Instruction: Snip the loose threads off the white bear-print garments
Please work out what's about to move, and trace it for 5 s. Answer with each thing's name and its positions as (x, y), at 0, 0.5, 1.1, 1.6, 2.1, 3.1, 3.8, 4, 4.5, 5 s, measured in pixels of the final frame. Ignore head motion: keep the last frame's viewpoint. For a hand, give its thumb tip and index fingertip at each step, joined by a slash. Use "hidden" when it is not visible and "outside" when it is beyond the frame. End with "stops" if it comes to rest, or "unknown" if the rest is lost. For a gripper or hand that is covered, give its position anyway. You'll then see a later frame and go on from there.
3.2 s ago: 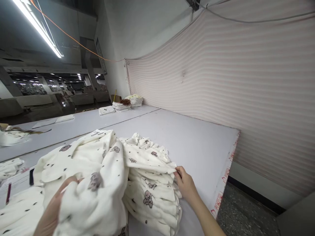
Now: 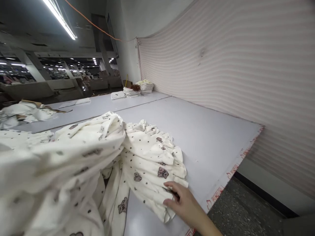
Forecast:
dark thread snips: (173, 193) (187, 167) (181, 175) (172, 184) (176, 185) (189, 196) (186, 185) (178, 187) (181, 186) (177, 192)
white bear-print garment: (150, 177) (159, 164) (151, 170) (149, 173) (147, 176) (152, 181) (155, 179) (151, 178) (151, 173) (149, 173)
right hand: (166, 198)/(163, 184) (180, 165)/(181, 169) (173, 169)/(171, 175) (166, 184)/(165, 179) (168, 179)/(169, 185) (183, 188)/(180, 188) (179, 178)/(176, 172) (171, 184)/(168, 180) (171, 182)/(172, 181) (168, 189)/(167, 183)

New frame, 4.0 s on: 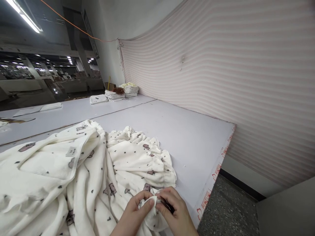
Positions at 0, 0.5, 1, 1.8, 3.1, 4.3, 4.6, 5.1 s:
dark thread snips: (167, 205) (170, 203) (166, 211) (168, 198) (166, 194) (153, 195) (157, 194) (158, 192)
white bear-print garment: (135, 200) (135, 192) (133, 193) (135, 191) hidden hidden hidden hidden
left hand: (155, 197)/(154, 206) (154, 199)/(152, 205) (152, 201)/(154, 205) (153, 205)/(155, 208) (138, 198)/(142, 204) (141, 189)/(144, 188) (143, 193)/(146, 187) (143, 196)/(148, 193)
right hand: (159, 203)/(155, 199) (159, 200)/(160, 198) (157, 209)/(154, 201) (160, 191)/(159, 199) (157, 197)/(155, 181) (148, 194)/(145, 186) (150, 188)/(146, 186) (148, 190)/(150, 196)

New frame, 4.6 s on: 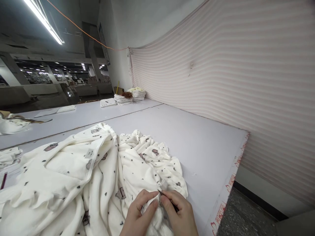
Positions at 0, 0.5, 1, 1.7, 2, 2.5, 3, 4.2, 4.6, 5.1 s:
dark thread snips: (171, 203) (172, 201) (178, 217) (189, 188) (188, 185) (188, 193) hidden (190, 212) (181, 212) (165, 209)
white bear-print garment: (140, 178) (142, 178) (143, 178) (138, 182) (136, 183) hidden hidden hidden hidden hidden
white bear-print garment: hidden hidden hidden (160, 178) (161, 183) (158, 186) (159, 192) (152, 194) (150, 195) (146, 183)
left hand: (157, 200)/(159, 195) (157, 204)/(161, 201) (150, 209)/(160, 204) unknown
right hand: (164, 196)/(159, 194) (163, 198)/(164, 205) (171, 216)/(165, 208) (185, 185)/(184, 186) (182, 181)/(182, 185) (184, 190)/(181, 189) unknown

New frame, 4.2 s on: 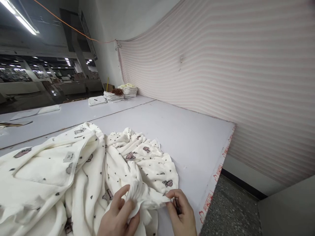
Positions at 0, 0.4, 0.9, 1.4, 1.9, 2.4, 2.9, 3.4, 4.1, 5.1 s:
dark thread snips: (177, 205) (168, 206) (152, 205) (161, 197) (160, 201) (179, 179) (172, 200) (168, 203) (158, 200) (166, 183)
white bear-print garment: (140, 191) (139, 192) (135, 181) (136, 183) (136, 183) (132, 188) hidden hidden hidden hidden
white bear-print garment: hidden hidden hidden hidden hidden (155, 177) (148, 180) (146, 182) (136, 184) (135, 194)
left hand: (132, 206)/(134, 209) (130, 209)/(131, 218) (141, 193)/(144, 191) (146, 193)/(146, 197) (148, 193)/(148, 198) (149, 207)/(150, 214) (151, 200)/(153, 201) (148, 203)/(153, 202) (148, 198)/(149, 194) (139, 211)/(138, 212)
right hand: (168, 199)/(166, 199) (166, 199)/(161, 200) (152, 201)/(147, 191) (152, 194)/(153, 196) (151, 200)/(148, 199) (175, 177)/(179, 182) (163, 199)/(164, 197) (163, 198)/(160, 200) (152, 198)/(149, 199) (160, 181)/(160, 178)

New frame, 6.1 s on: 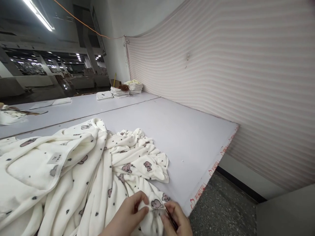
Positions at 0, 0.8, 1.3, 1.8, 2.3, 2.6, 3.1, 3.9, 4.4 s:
dark thread snips: (172, 220) (164, 206) (162, 198) (163, 191) (169, 180) (163, 180) (165, 187) (159, 192) (161, 186)
white bear-print garment: (145, 197) (135, 192) (131, 189) (132, 187) hidden hidden hidden hidden hidden
white bear-print garment: (150, 168) (150, 168) (150, 168) (150, 168) (145, 171) (145, 173) (145, 175) (142, 173) (142, 172)
left hand: (150, 206)/(149, 206) (149, 195)/(148, 199) (148, 194)/(148, 200) (147, 195)/(142, 200) (151, 183)/(153, 176) (148, 180)/(149, 179) (148, 189)/(151, 188) (143, 187)/(151, 184) (148, 182)/(149, 182)
right hand: (161, 212)/(163, 201) (155, 198)/(155, 194) (153, 196)/(154, 196) (157, 188)/(156, 185) (162, 179)/(159, 175) (160, 182)/(156, 178) (158, 183)/(158, 186) (157, 192)/(155, 188) (152, 183)/(151, 179)

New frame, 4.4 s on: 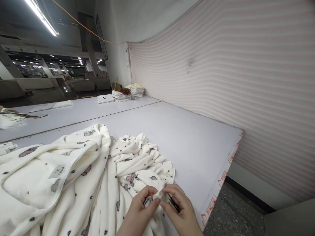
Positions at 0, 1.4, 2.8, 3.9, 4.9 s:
dark thread snips: (173, 203) (171, 204) (167, 197) (166, 196) (173, 177)
white bear-print garment: (149, 184) (146, 190) (150, 183) (144, 182) (148, 184)
left hand: (158, 197)/(159, 198) (163, 203)/(160, 207) (152, 196)/(156, 199) (156, 189)/(155, 193) (160, 202)/(163, 200)
right hand: (163, 200)/(162, 194) (163, 203)/(161, 210) (168, 198)/(161, 194) (159, 196)/(157, 196) (166, 174)/(165, 172)

